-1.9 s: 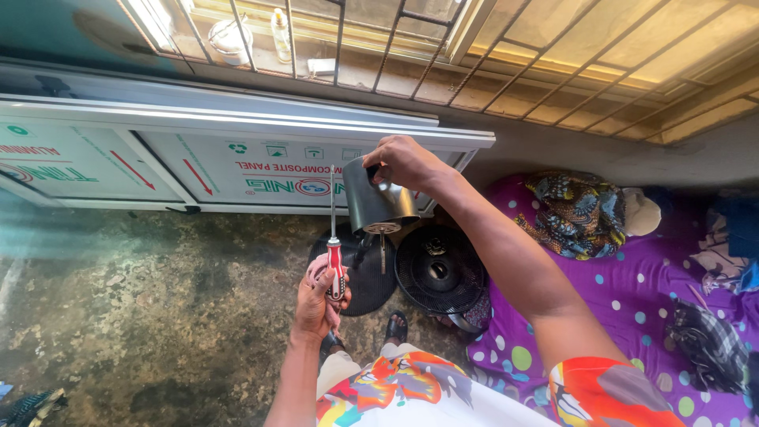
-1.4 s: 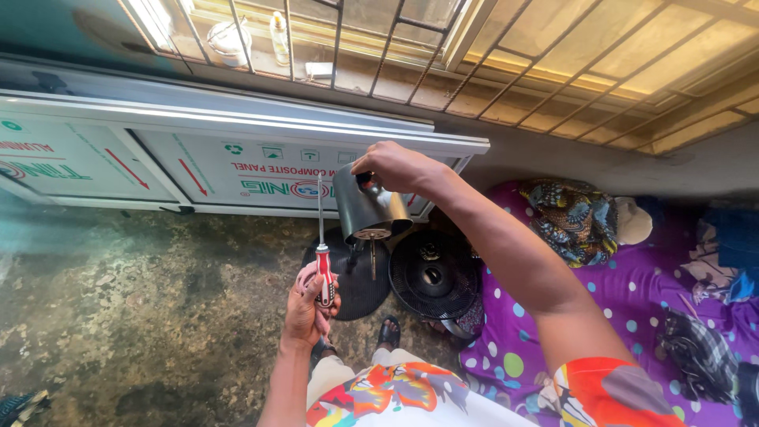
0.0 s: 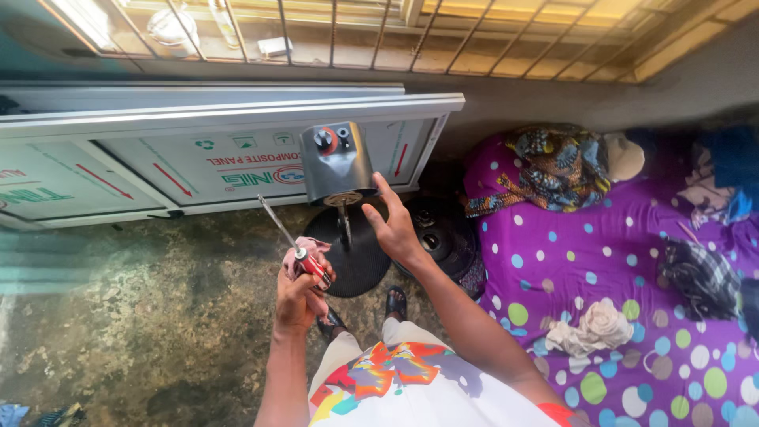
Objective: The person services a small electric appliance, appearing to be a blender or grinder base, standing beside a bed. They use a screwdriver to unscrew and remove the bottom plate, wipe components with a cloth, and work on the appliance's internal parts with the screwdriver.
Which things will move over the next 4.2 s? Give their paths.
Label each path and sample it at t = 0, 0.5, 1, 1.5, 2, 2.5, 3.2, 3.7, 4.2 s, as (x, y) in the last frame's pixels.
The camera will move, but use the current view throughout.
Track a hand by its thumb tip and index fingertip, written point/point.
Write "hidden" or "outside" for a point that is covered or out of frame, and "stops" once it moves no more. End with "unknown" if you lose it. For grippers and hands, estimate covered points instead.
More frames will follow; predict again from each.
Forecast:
red and white handled screwdriver: (300, 251) (361, 285) (426, 316) (384, 279) (392, 310) (390, 329) (411, 307) (417, 295) (406, 281)
small pink cloth: (304, 261) (349, 288) (397, 314) (377, 280) (385, 310) (382, 328) (393, 302) (393, 278) (393, 263)
round black motor cover plate: (423, 218) (423, 218) (423, 218) (423, 218) (423, 218) (424, 225) (417, 290) (418, 263) (437, 263)
left hand: (314, 278)/(314, 251) (366, 313)/(367, 292) (416, 337)/(413, 323) (391, 283)/(390, 288) (398, 311)/(399, 315) (397, 330)/(397, 333) (403, 319)/(405, 303) (411, 282)/(415, 270) (413, 285)/(417, 272)
right hand: (366, 209)/(377, 175) (399, 282)/(373, 261) (415, 318)/(405, 314) (424, 279)/(420, 287) (423, 242)/(433, 240) (429, 240)/(441, 233) (414, 319)/(416, 307) (415, 291)/(415, 281) (452, 261)/(462, 247)

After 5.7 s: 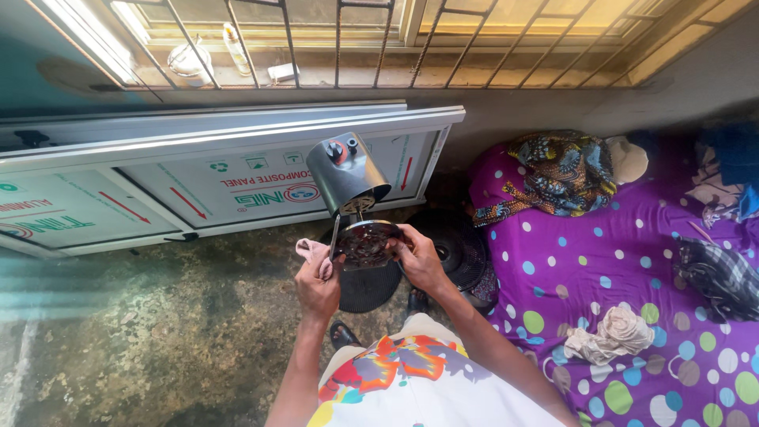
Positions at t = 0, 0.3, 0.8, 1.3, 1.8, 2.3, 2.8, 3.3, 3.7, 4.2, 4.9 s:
red and white handled screwdriver: (331, 249) (329, 243) (329, 233) (330, 228) (330, 230) (329, 223) (334, 231) (326, 256) (413, 268) (429, 225) (407, 285)
small pink cloth: (314, 255) (311, 250) (311, 239) (312, 234) (311, 238) (309, 233) (311, 240) (307, 259) (395, 263) (416, 233) (396, 294)
round black motor cover plate: (369, 243) (366, 235) (364, 224) (364, 219) (363, 221) (359, 214) (364, 212) (357, 213) (357, 213) (357, 213) hidden
left hand: (341, 256)/(333, 244) (339, 248)/(331, 237) (338, 237)/(329, 226) (339, 231)/(329, 222) (338, 236)/(328, 226) (334, 229)/(324, 219) (337, 239)/(318, 219) (335, 258)/(323, 248) (412, 285)/(414, 282) (432, 234)/(435, 242) (414, 293)/(413, 294)
right hand: (391, 240)/(385, 233) (391, 232)/(385, 220) (388, 220)/(383, 209) (388, 213)/(382, 202) (386, 216)/(383, 200) (383, 210)/(385, 194) (396, 206)/(396, 197) (397, 224)/(397, 216) (419, 255)/(411, 253) (438, 203)/(430, 206) (415, 80)/(415, 83)

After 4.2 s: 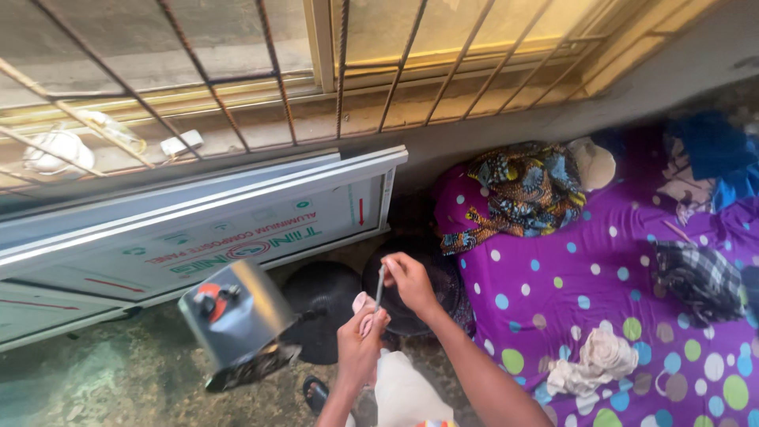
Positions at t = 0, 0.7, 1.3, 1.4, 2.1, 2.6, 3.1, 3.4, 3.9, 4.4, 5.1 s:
red and white handled screwdriver: (378, 299) (371, 347) (376, 344) (377, 345) (382, 348) (384, 350) (383, 349) (383, 349) (385, 339) (378, 297) (376, 263)
small pink cloth: (364, 311) (360, 360) (364, 355) (364, 357) (367, 357) (368, 358) (367, 359) (367, 357) (370, 345) (364, 301) (364, 268)
left hand: (381, 311)/(387, 317) (379, 356)/(379, 357) (384, 352)/(380, 353) (385, 354)/(381, 355) (387, 354)/(384, 355) (388, 354)/(385, 356) (388, 355)/(385, 356) (388, 348)/(385, 351) (391, 344)/(388, 344) (385, 297)/(388, 297) (383, 267)/(388, 267)
right hand: (390, 260)/(383, 263) (348, 118)/(349, 122) (348, 126)/(350, 123) (347, 123)/(349, 123) (361, 116)/(358, 116) (358, 120)/(352, 116) (351, 126)/(351, 126) (350, 126)/(350, 125) (349, 122)/(349, 123) (349, 123)/(349, 121) (381, 167)/(384, 165)

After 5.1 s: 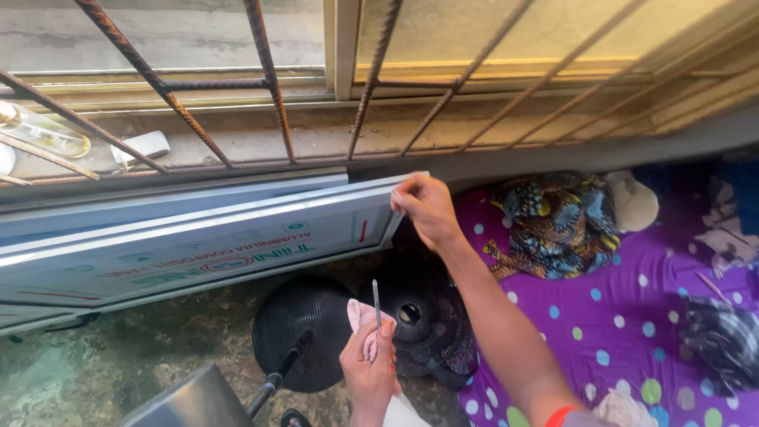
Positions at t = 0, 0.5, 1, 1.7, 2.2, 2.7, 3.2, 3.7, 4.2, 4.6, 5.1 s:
red and white handled screwdriver: (378, 318) (397, 392) outside outside outside outside outside outside outside outside outside
small pink cloth: (364, 323) (380, 413) outside outside outside outside outside outside outside outside outside
small metal screws: hidden (423, 412) outside hidden hidden hidden outside outside outside outside outside
left hand: (388, 326)/(393, 323) (417, 412)/(413, 391) outside outside outside outside outside outside outside outside outside
right hand: (396, 197)/(400, 194) (430, 409)/(433, 398) outside outside outside outside outside outside outside outside outside

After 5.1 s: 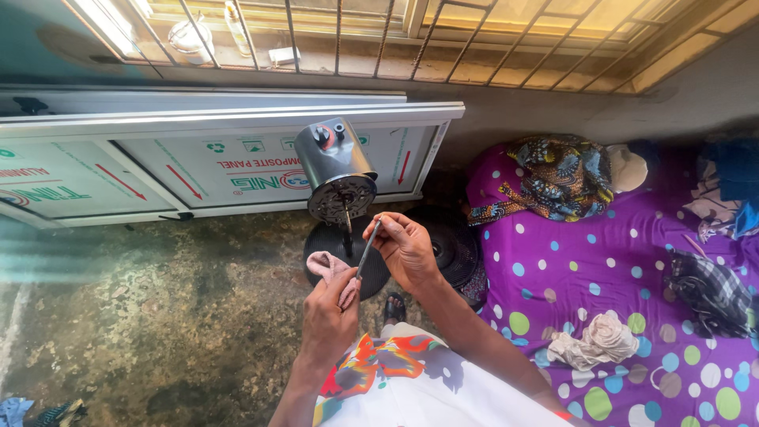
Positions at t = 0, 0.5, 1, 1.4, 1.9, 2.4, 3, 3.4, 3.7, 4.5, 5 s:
red and white handled screwdriver: (357, 275) (363, 269) (405, 248) (441, 264) (451, 282) (456, 282) (459, 291) (452, 277) (437, 258) (349, 266) (279, 203)
small pink cloth: (331, 272) (337, 262) (378, 243) (417, 222) (463, 159) (470, 87) (471, 27) (472, 20) stops
small metal screws: (379, 221) (390, 219) (428, 208) (489, 208) (489, 229) (486, 232) (482, 250) (483, 224) (473, 194) hidden hidden
left hand: (357, 285)/(356, 268) (362, 281)/(361, 262) (403, 263)/(400, 247) (411, 224)/(426, 219) (454, 169)/(445, 146) (461, 55)/(450, 42) (455, 32)/(447, 25) (458, 155)/(452, 144) (433, 274)/(444, 275) (367, 279)/(353, 290) (305, 210)/(299, 221)
right hand: (387, 220)/(376, 219) (397, 217)/(389, 218) (436, 206)/(428, 208) (493, 206)/(488, 208) (493, 230)/(488, 232) (491, 234)/(484, 235) (488, 250)/(481, 252) (488, 225)/(482, 227) (478, 193)/(472, 197) (409, 207)/(402, 199) (411, 169)/(404, 160)

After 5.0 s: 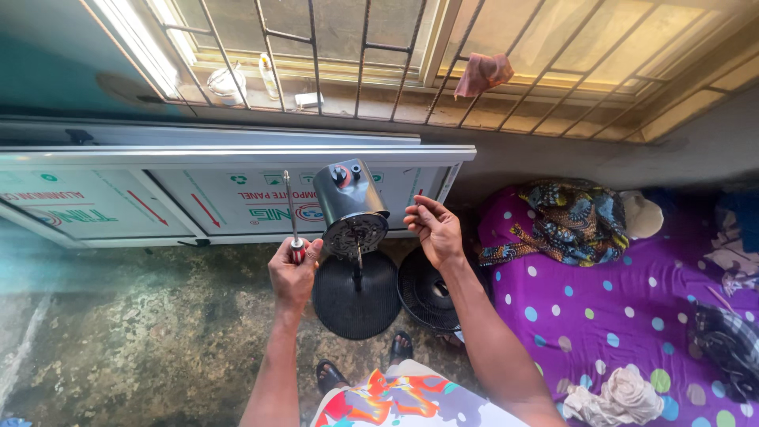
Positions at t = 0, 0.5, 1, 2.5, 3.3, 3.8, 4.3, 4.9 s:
red and white handled screwdriver: (295, 235) (292, 227) (301, 232) (312, 235) stops
left hand: (319, 243)/(313, 253) (319, 234)/(308, 225) (328, 243)/(322, 234) (330, 243)/(320, 235) (327, 242)/(318, 234) (326, 245)/(319, 238) (326, 242)/(318, 234) (326, 237)/(319, 228)
right hand: (423, 207)/(416, 198) (412, 214)/(410, 212) (394, 207)/(392, 207) (388, 218)/(386, 219) (383, 220)/(379, 217) (381, 225)/(381, 226) stops

